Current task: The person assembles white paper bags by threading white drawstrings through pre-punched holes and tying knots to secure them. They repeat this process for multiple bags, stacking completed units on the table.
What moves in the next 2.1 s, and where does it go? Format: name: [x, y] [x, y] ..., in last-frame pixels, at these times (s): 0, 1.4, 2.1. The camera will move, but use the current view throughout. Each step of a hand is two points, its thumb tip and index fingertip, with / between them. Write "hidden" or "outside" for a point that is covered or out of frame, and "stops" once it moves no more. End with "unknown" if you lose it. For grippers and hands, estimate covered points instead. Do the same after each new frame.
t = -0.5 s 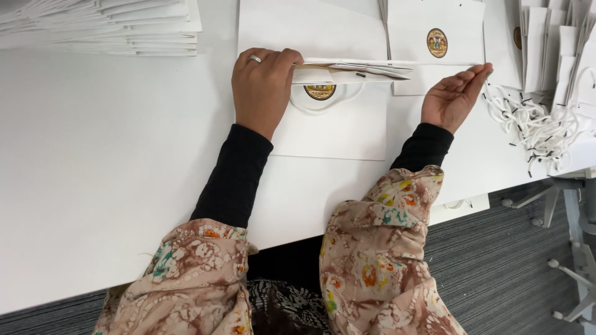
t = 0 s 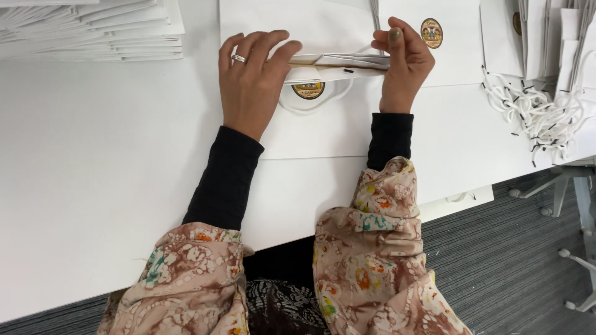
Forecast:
white paper bag with logo: [312, 73] [294, 78] [280, 88]
white drawstring: [365, 50] [344, 66] [334, 89]
left hand: [286, 64]/[293, 44] [307, 79]/[302, 87] [311, 83]/[313, 86]
right hand: [396, 29]/[391, 20] [369, 42]/[363, 36] [347, 65]/[351, 67]

